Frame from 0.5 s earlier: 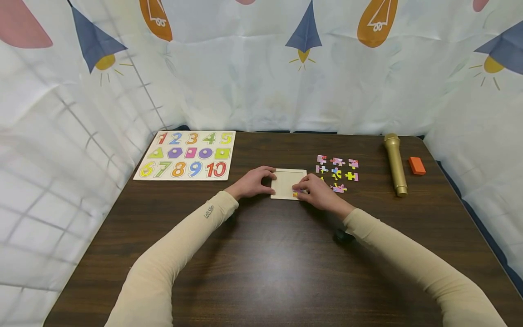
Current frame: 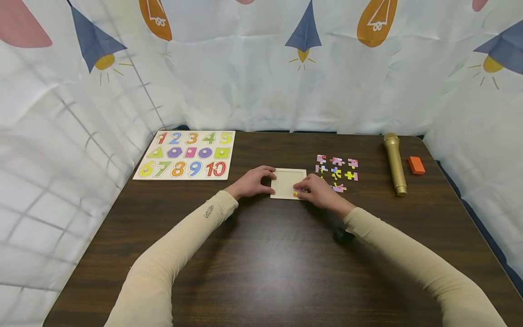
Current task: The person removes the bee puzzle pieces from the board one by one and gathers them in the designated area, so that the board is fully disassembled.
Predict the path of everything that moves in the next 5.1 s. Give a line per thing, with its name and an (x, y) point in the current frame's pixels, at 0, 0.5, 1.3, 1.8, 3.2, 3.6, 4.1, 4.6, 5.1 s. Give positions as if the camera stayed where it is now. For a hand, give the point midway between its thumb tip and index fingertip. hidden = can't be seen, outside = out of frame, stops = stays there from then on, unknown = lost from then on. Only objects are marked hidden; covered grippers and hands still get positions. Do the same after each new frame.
pink and yellow corner jigsaw piece: (298, 193) (298, 193) (298, 193) (298, 193) (311, 190) (343, 190) (354, 190) stops
right hand: (288, 193) (289, 193) (289, 193) (289, 193) (304, 190) (337, 190) (348, 191) stops

